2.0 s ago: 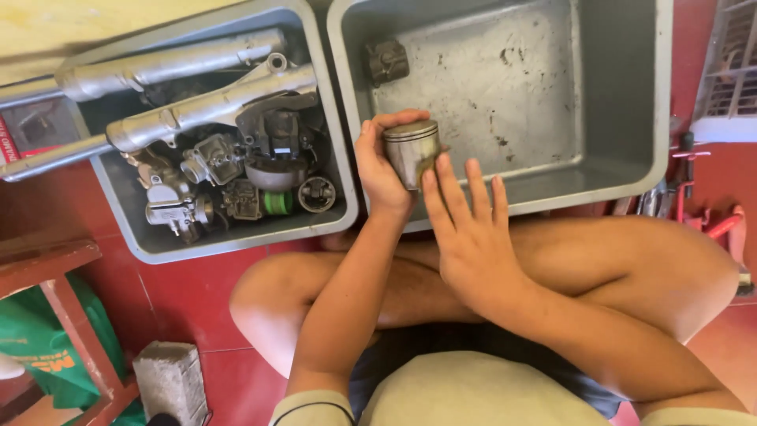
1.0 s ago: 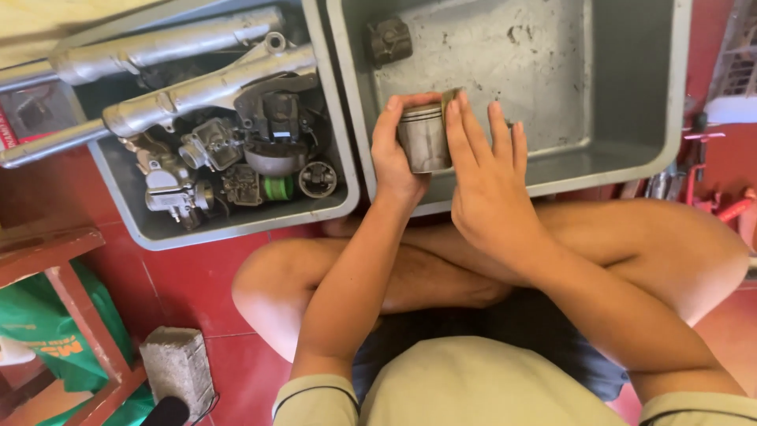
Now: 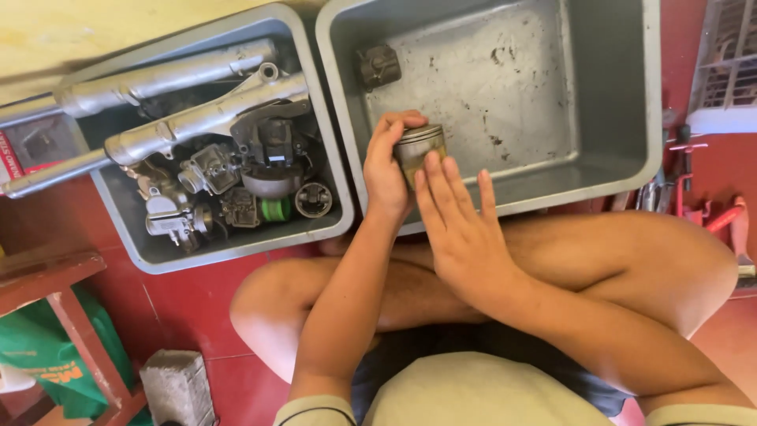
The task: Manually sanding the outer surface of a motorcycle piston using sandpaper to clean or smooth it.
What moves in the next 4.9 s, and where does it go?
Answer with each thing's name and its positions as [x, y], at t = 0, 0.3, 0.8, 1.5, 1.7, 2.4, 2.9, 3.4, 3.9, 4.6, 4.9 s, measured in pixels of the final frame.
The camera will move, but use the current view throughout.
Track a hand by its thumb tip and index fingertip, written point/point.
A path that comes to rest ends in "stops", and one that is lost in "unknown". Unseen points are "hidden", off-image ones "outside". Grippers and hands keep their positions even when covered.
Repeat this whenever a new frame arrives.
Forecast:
silver metal piston: [420, 154] [413, 154] [407, 156] [406, 151] [404, 153] [412, 162] [408, 155] [401, 156] [408, 163] stops
folded tan sandpaper: [427, 170] [424, 170] [422, 169] [419, 167] [420, 169] [427, 143] [432, 168] [426, 168] [438, 143] [435, 172] [433, 175]
left hand: [397, 129]/[417, 129] [390, 131]/[409, 129] [385, 132]/[403, 129] [384, 130]/[400, 127] [382, 129]/[399, 127] [393, 135]/[413, 129] [385, 132]/[403, 127] [372, 131]/[398, 126] [368, 130]/[409, 131] [361, 127]/[401, 131] [362, 128]/[397, 131]
right hand: [436, 225]/[422, 174] [437, 227]/[420, 176] [440, 221]/[421, 160] [442, 223]/[417, 166] [442, 226]/[417, 170] [447, 209]/[428, 149] [438, 221]/[415, 171] [435, 222]/[413, 170] [444, 203]/[421, 148] [443, 230]/[418, 177] [441, 229]/[415, 178]

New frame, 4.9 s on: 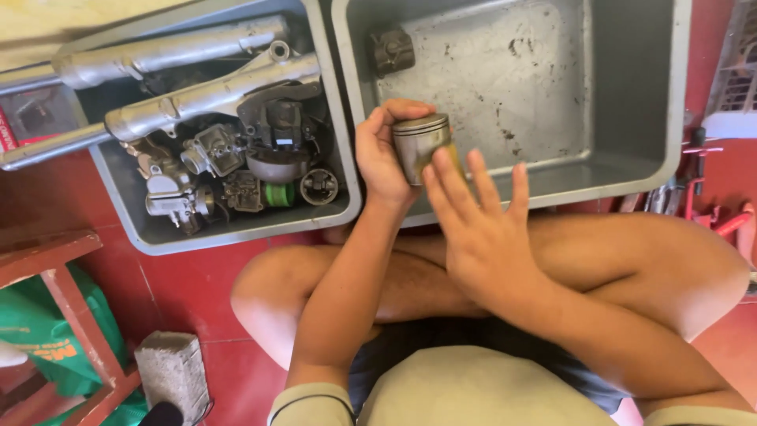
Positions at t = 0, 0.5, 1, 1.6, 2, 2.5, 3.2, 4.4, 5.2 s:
silver metal piston: [422, 147] [419, 143] [417, 151] [419, 152] [413, 144] [426, 120] [418, 117] [435, 134] [426, 128]
folded tan sandpaper: [448, 166] [448, 164] [440, 124] [443, 120] [448, 175] [500, 136] [464, 102] [475, 112] [476, 126]
left hand: [376, 114]/[413, 118] [369, 110]/[410, 111] [373, 112]/[416, 115] [373, 111]/[417, 115] [365, 113]/[404, 111] [404, 119]/[397, 74] [418, 140]/[395, 100] [429, 168]/[422, 125] [413, 160]/[404, 114]
right hand: [453, 222]/[430, 168] [450, 218]/[429, 163] [458, 192]/[436, 128] [456, 190]/[440, 126] [451, 225]/[424, 175] [503, 194]/[499, 107] [472, 167]/[447, 105] [477, 179]/[459, 107] [466, 186]/[455, 123]

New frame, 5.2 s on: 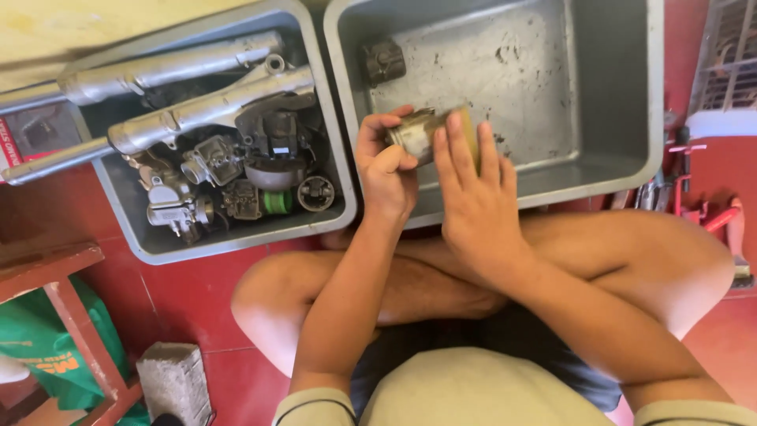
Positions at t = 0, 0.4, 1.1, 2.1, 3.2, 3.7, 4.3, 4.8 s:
silver metal piston: [416, 137] [421, 141] [417, 140] [417, 141] [414, 139] [423, 142] [414, 123] [431, 126]
folded tan sandpaper: [462, 134] [461, 117] [463, 134] [461, 127] [462, 137] [466, 110] [473, 125] [479, 139]
left hand: [405, 168]/[395, 124] [410, 171]/[404, 128] [404, 171]/[397, 126] [407, 174]/[401, 130] [396, 169]/[392, 123] [414, 157]/[400, 122] [405, 134]/[384, 105] [446, 148]/[425, 93]
right hand: [455, 191]/[442, 132] [464, 180]/[449, 109] [460, 196]/[445, 130] [457, 185]/[441, 119] [459, 194]/[443, 132] [478, 156]/[453, 100] [475, 175]/[472, 104] [455, 174]/[473, 107]

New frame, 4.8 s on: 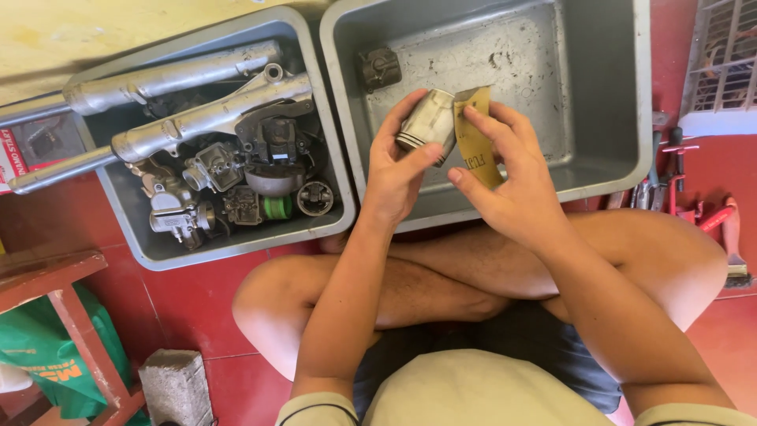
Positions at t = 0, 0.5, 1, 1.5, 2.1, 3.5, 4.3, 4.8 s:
silver metal piston: [428, 125] [439, 143] [441, 155] [436, 160] [445, 164] [446, 166] [440, 167] [447, 171]
folded tan sandpaper: [475, 137] [482, 138] [480, 153] [460, 170] [477, 169] [474, 171] [463, 191] [475, 176]
left hand: [442, 147]/[421, 93] [447, 166]/[427, 119] [418, 117]/[452, 122] [416, 120]/[446, 117] [424, 127]/[452, 126] [424, 124]/[457, 125] [413, 126]/[456, 132] [422, 123]/[451, 147]
right hand: [452, 173]/[469, 106] [472, 136]/[495, 113] [470, 133]/[477, 125] [450, 141]/[462, 158] [472, 131]/[482, 156] [473, 127]/[493, 169] [455, 147]/[477, 190] [474, 124]/[491, 172]

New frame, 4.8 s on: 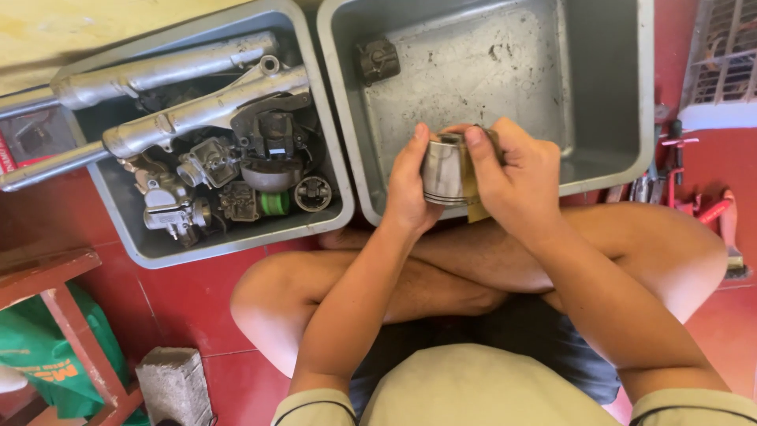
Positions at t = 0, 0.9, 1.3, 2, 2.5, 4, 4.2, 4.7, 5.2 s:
folded tan sandpaper: [474, 175] [455, 196] [450, 198] [456, 199] [454, 201] [452, 205] [449, 205] stops
left hand: [420, 122]/[450, 146] [398, 127]/[430, 159] [388, 128]/[430, 157] [396, 131]/[445, 163] [399, 133]/[447, 162] [400, 138]/[445, 170] [400, 136]/[446, 167] [389, 129]/[436, 159] [385, 119]/[432, 143]
right hand: [473, 122]/[490, 170] [450, 153]/[482, 184] [435, 167]/[475, 195] [442, 165]/[477, 190] [443, 169]/[476, 192] [438, 174]/[473, 196] [434, 180]/[469, 198] stops

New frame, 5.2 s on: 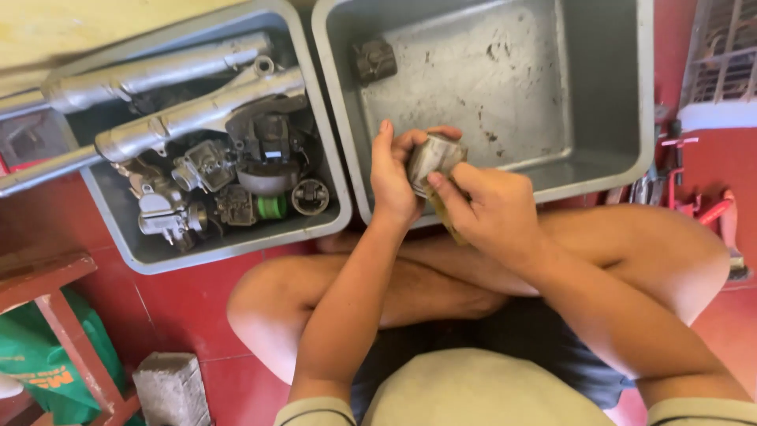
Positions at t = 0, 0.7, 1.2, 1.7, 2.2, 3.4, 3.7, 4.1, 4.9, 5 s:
folded tan sandpaper: [444, 207] [444, 203] [440, 206] [440, 206] [447, 196] [458, 207] [462, 201] [464, 207] [451, 211] [470, 194]
left hand: [382, 119]/[430, 143] [383, 112]/[426, 137] [388, 111]/[430, 136] [392, 111]/[433, 137] [390, 114]/[430, 140] [394, 123]/[436, 147] [397, 125]/[439, 151] [398, 125]/[441, 148] [396, 124]/[439, 152] [402, 126]/[440, 153]
right hand: [430, 176]/[470, 205] [432, 175]/[469, 201] [431, 178]/[472, 206] [430, 180]/[471, 208] [439, 177]/[478, 195] [444, 168]/[485, 196] [443, 175]/[481, 196] [445, 178]/[483, 205] [431, 184]/[472, 205] [452, 159]/[492, 183]

